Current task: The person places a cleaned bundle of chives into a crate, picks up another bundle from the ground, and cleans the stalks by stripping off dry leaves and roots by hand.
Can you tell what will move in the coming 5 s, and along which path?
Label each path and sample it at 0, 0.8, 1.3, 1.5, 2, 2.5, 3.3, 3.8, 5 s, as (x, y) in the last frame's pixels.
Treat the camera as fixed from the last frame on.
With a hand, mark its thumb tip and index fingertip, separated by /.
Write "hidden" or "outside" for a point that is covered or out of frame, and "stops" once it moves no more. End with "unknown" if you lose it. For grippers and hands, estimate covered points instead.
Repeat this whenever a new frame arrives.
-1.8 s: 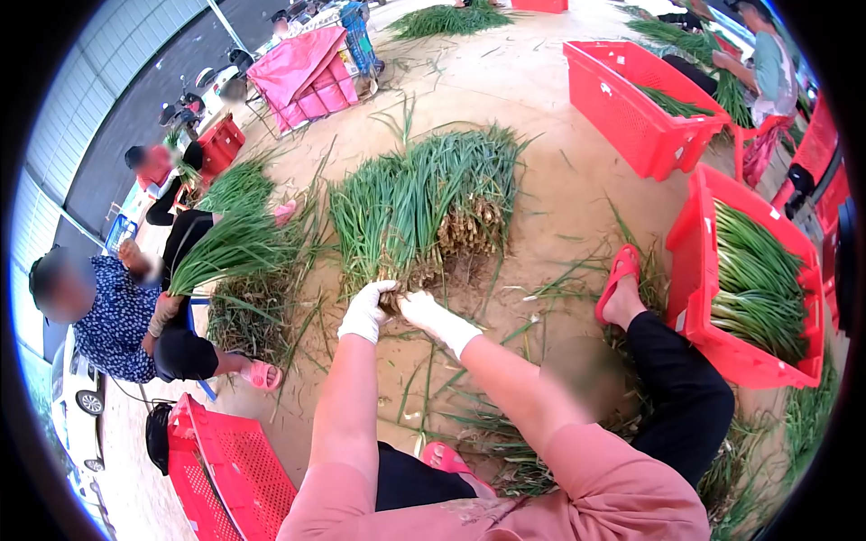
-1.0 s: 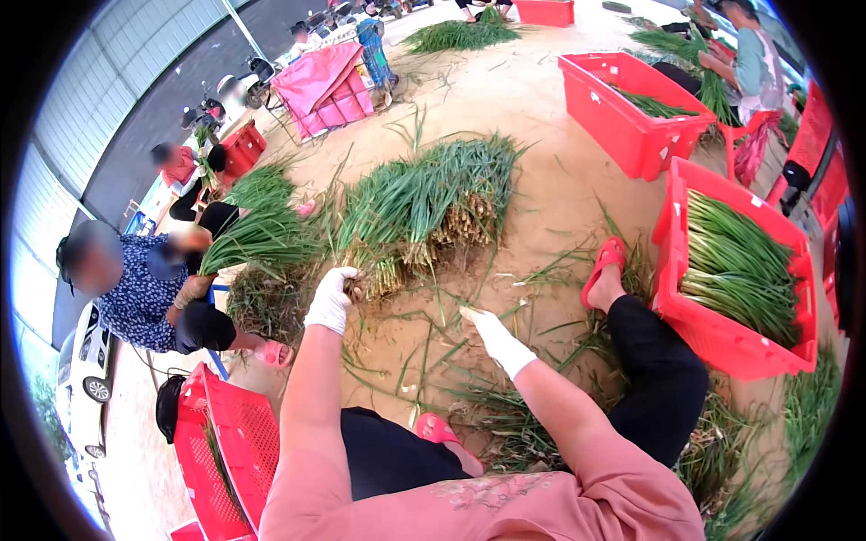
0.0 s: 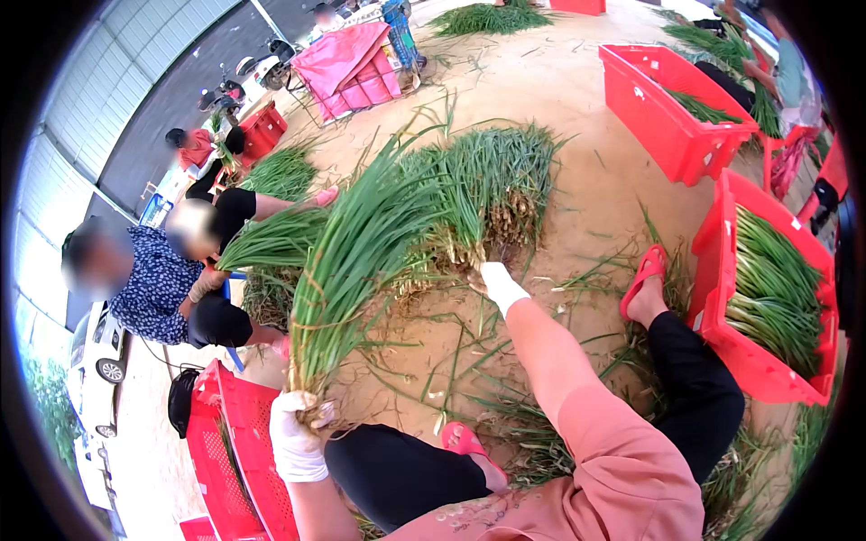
bundle of green chives: (349, 264) (605, 360) (606, 337) (574, 306) (517, 308) (436, 370) (412, 396) (431, 410) (399, 442)
left hand: (300, 398)/(312, 378) (562, 476)/(531, 435) (622, 385)/(540, 304) (601, 373)/(578, 332) (544, 337)/(531, 318) (402, 361)/(405, 348) (368, 387)/(367, 376) (384, 400)/(386, 383) (329, 450)/(316, 424)
right hand: (476, 264)/(473, 267) (646, 357)/(609, 331) (591, 411)/(584, 362) (560, 407)/(557, 350) (537, 378)/(546, 332) (584, 372)/(589, 354) (743, 354)/(737, 335) (609, 365)/(611, 351) (638, 399)/(648, 364)

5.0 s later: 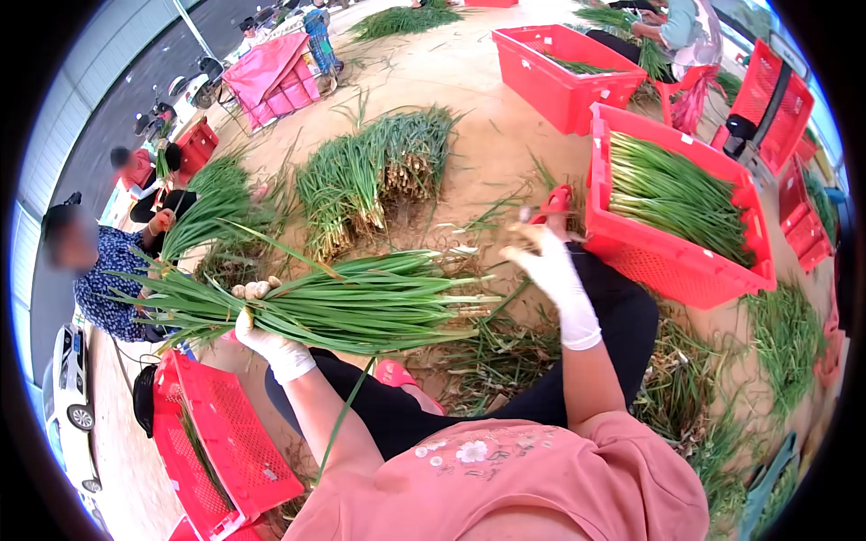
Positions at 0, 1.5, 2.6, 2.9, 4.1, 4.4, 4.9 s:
bundle of green chives: (304, 306) (301, 317) (315, 314) (296, 325) (292, 332) (292, 328) (300, 331)
left hand: (251, 310)/(243, 294) (243, 329)/(233, 312) (278, 322)/(266, 301) (242, 334)/(230, 321) (237, 343)/(227, 328) (245, 337)/(235, 325) (255, 340)/(246, 329)
right hand: (505, 257)/(511, 232) (494, 271)/(492, 264) (485, 281)/(485, 278) (545, 283)/(560, 279) (531, 298)/(538, 303) (448, 291)/(453, 277) (446, 307)/(447, 305)

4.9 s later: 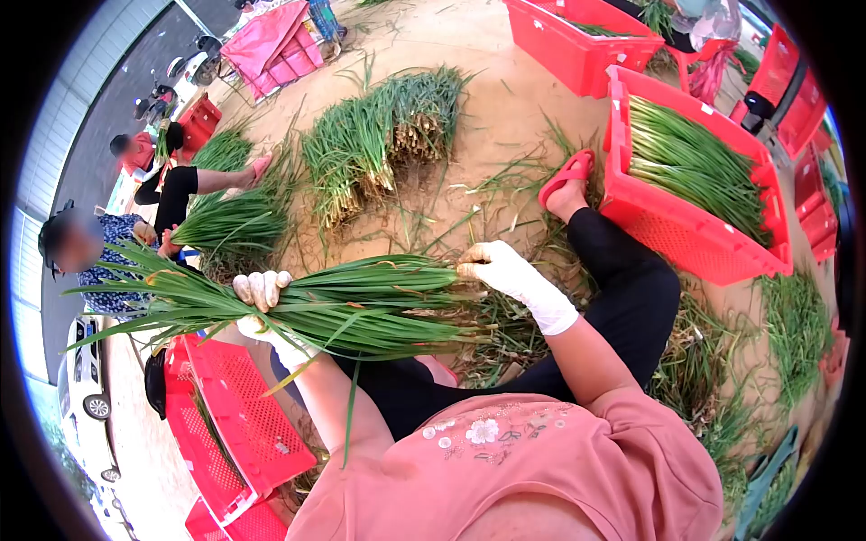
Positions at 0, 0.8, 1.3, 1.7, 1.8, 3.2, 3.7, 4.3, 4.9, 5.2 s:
bundle of green chives: (304, 303) (319, 298) (316, 289) (307, 293) (306, 294) (301, 308) (292, 310) (300, 304) (301, 309) (302, 311)
left hand: (257, 315)/(247, 304) (256, 317)/(256, 312) (261, 297)/(252, 289) (252, 295)/(243, 284) (252, 293)/(246, 280) (253, 327)/(240, 310) (236, 331)/(227, 316) (245, 292)/(242, 282) (248, 290)/(249, 278) (250, 287)/(250, 273)
right hand: (460, 272)/(462, 270) (474, 274)/(460, 268) (547, 210)/(544, 202) (472, 247)/(473, 225) (447, 256)/(444, 238) (488, 250)/(489, 253) (448, 270)/(448, 240) (443, 267)/(444, 258) (446, 285)/(446, 277) (465, 265)/(465, 260)

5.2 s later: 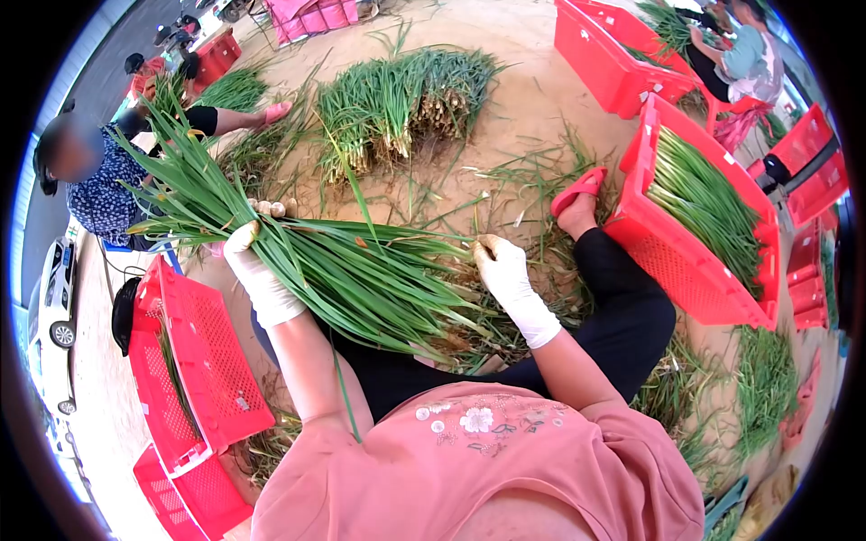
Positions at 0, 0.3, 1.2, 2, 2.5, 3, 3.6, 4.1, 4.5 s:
bundle of green chives: (306, 260) (318, 252) (313, 266) (302, 237) (320, 247) (328, 244) (377, 235) (305, 251) (296, 255)
left hand: (254, 222)/(256, 208) (272, 217)/(275, 200) (223, 236)/(232, 229) (196, 196)/(194, 211) (229, 235)/(230, 220) (232, 235)/(239, 235) (339, 233)/(364, 250) (222, 263)/(212, 240) (219, 270)/(215, 248)
right hand: (478, 247)/(478, 241) (528, 236)/(529, 236) (581, 205)/(584, 219) (482, 249)/(472, 223) (528, 224)/(522, 218) (500, 260)/(495, 261) (560, 170)/(538, 168) (541, 261)/(539, 256) (452, 251)/(442, 238)

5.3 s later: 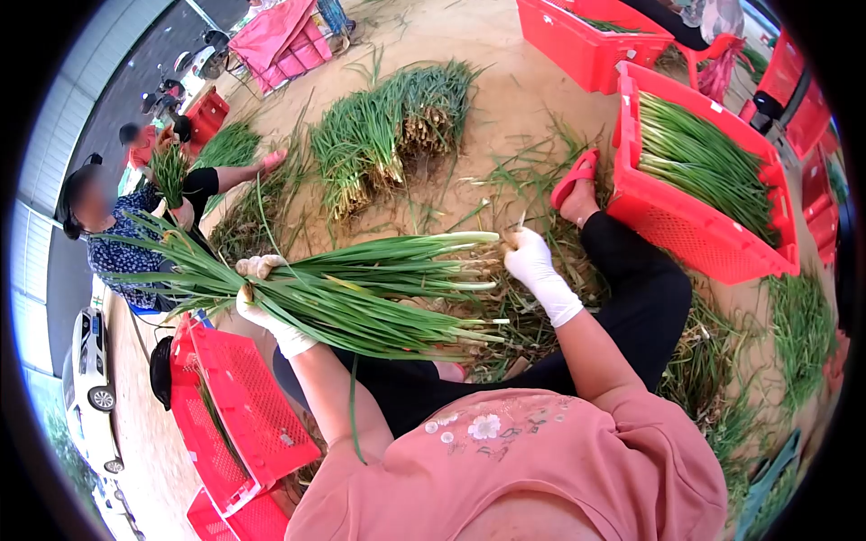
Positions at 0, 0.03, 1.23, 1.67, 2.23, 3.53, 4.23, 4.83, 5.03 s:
left hand: (245, 288)/(244, 280) (246, 286)/(246, 280) (244, 302)/(243, 292) (233, 303)/(234, 298) (243, 299)/(241, 291) (272, 299)/(266, 280) (263, 284)/(262, 272) (258, 279)/(257, 267) (234, 293)/(231, 286)
right hand: (506, 245)/(507, 239) (515, 241)/(516, 236) (461, 259)/(454, 257) (484, 279)/(492, 264) (482, 271)/(485, 262) (491, 270)/(487, 281) (464, 287)/(455, 286) (475, 293)/(477, 286) (543, 275)/(548, 269)

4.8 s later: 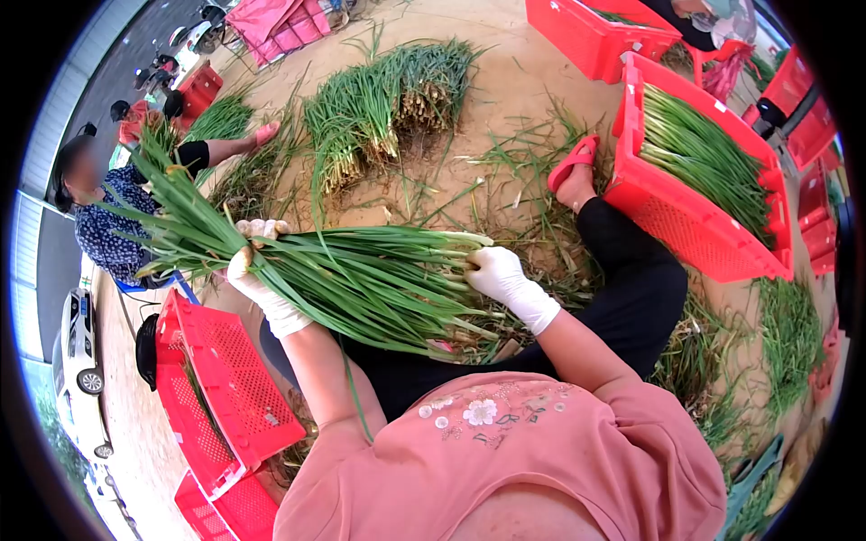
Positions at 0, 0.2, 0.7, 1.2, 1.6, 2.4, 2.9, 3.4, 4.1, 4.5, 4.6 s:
bundle of green chives: (304, 270) (283, 273) (292, 275) (296, 277) (303, 275) (303, 268) (321, 254) (309, 258) (321, 249) stops
left hand: (244, 249)/(243, 237) (218, 265)/(216, 257) (224, 259)/(225, 247) (230, 261)/(229, 254) (243, 262)/(242, 255) (240, 263)/(237, 256) (310, 258)/(303, 234) (270, 256)/(260, 240) (305, 250)/(294, 236) (310, 255)/(301, 229) (312, 254)/(304, 229)
right hand: (468, 272)/(471, 265) (538, 257)/(543, 252) (460, 261)/(454, 253) (460, 278)/(456, 280) (474, 257)/(467, 257) (482, 231)/(474, 234) (410, 222)/(403, 232) (555, 238)/(557, 234) (499, 249)/(487, 252) (452, 245)/(446, 246) (492, 242)/(483, 250)

